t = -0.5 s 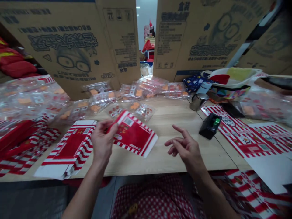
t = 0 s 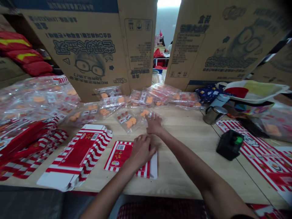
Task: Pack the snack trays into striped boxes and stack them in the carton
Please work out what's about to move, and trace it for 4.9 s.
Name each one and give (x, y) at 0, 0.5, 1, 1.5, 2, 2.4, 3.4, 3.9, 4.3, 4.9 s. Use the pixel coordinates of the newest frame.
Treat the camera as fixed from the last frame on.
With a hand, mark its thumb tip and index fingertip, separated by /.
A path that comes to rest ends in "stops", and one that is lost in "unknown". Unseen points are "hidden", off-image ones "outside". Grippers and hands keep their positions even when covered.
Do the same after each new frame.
red and white striped snack box: (130, 159) (121, 164) (143, 171) outside outside outside (153, 156) (156, 152) (158, 151) (156, 154)
clear wrapped snack tray: (149, 115) (170, 128) (184, 141) (203, 179) (203, 187) (182, 171) hidden hidden hidden hidden
left hand: (154, 147)/(151, 143) (148, 152)/(144, 146) (147, 136)/(147, 136) (160, 171)/(160, 170) (162, 183)/(162, 172) (160, 176)/(158, 172) (143, 153)/(145, 142) (139, 141)/(134, 143) (142, 143)/(143, 143) (143, 143)/(148, 140)
right hand: (150, 130)/(148, 116) (184, 134)/(180, 130) (209, 143)/(190, 129) (203, 149)/(177, 156) (169, 155)/(165, 161) (170, 150)/(166, 158) (167, 153)/(156, 148) (173, 148)/(168, 149) (179, 153)/(177, 140) (174, 143)/(171, 139)

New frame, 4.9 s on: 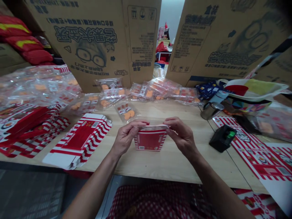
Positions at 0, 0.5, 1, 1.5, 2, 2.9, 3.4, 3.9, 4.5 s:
red and white striped snack box: (150, 138) (151, 139) (157, 146) (152, 150) (148, 146) (147, 147) (151, 146) (155, 148) (153, 147)
left hand: (139, 128)/(144, 126) (151, 138)/(149, 124) (154, 154)/(154, 133) (152, 158)/(153, 145) (148, 138)/(150, 131) (138, 129)/(139, 124) (141, 134)/(143, 127) (145, 142)/(152, 140) (151, 145)/(147, 130)
right hand: (167, 130)/(164, 126) (162, 134)/(155, 133) (159, 142)/(159, 140) (157, 148)/(155, 145) (159, 144)/(150, 131) (160, 135)/(151, 128) (167, 143)/(155, 130) (168, 149)/(157, 133) (168, 148)/(160, 140)

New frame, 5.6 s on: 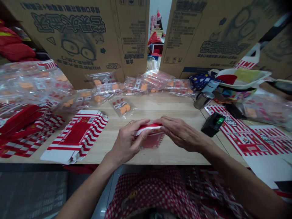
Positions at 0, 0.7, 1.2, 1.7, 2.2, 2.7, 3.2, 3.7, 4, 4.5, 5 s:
red and white striped snack box: (151, 135) (152, 135) (149, 136) (149, 136) (166, 130) (169, 133) (171, 130) (172, 130) (172, 131) (166, 131) (167, 129)
black tape dispenser: (213, 124) (213, 124) (213, 124) (213, 124) (213, 124) (212, 118) (204, 123) (208, 124) (208, 123) (212, 125) (212, 125)
left hand: (148, 132)/(151, 122) (150, 133)/(155, 124) (138, 129)/(139, 122) (138, 130)/(141, 129) (163, 126)/(167, 120) (166, 121)/(169, 116) (167, 124)/(172, 121) (164, 128)/(171, 124) (165, 129)/(167, 130) (161, 133)/(164, 126) (165, 132)/(169, 130)
right hand: (160, 131)/(152, 129) (160, 134)/(150, 128) (158, 131)/(149, 127) (167, 138)/(157, 128) (195, 123)/(192, 115) (207, 126)/(211, 117) (209, 129)/(208, 129) (206, 132)/(207, 135) (204, 137)/(204, 140) (168, 131)/(174, 113) (166, 131)/(172, 115)

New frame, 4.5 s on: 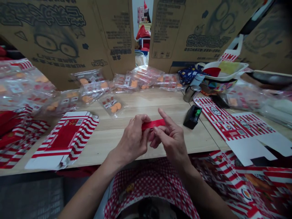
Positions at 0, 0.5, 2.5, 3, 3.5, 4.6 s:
red and white striped snack box: (62, 139) (62, 139) (62, 139) (64, 132) (66, 122) (145, 134)
left hand: (148, 129)/(150, 122) (151, 127)/(156, 125) (79, 141)/(50, 132) unknown

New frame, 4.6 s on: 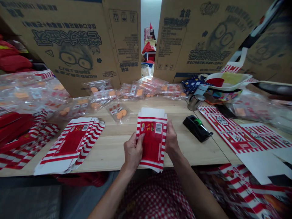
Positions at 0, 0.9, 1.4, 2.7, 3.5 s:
red and white striped snack box: (151, 140) (154, 141) (150, 154) (154, 179) (154, 180)
left hand: (145, 134)/(145, 136) (146, 141)/(146, 142) (139, 139)/(136, 129) (146, 157)/(144, 157) (147, 154)/(148, 155)
right hand: (169, 118)/(154, 123) (169, 117)/(165, 127) (161, 131)/(165, 123) (167, 158)/(163, 161) (162, 159)/(153, 160)

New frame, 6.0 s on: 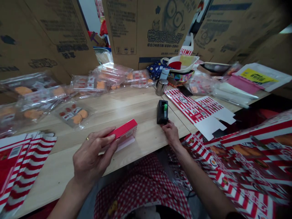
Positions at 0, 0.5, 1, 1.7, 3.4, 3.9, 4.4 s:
red and white striped snack box: (124, 135) (121, 138) (122, 135) (94, 155) hidden (113, 208) (115, 204)
clear wrapped snack tray: (74, 115) (74, 115) (74, 115) (74, 115) (107, 76) (119, 128) (121, 127)
left hand: (116, 142)/(115, 140) (113, 144)/(115, 143) (110, 147)/(118, 139) (65, 159)/(60, 159) unknown
right hand: (162, 124)/(165, 129) (126, 145)/(123, 120) (117, 139)/(122, 117) (130, 129)/(128, 123) (115, 82)/(121, 88) (128, 135)/(124, 130) (129, 135)/(125, 129)

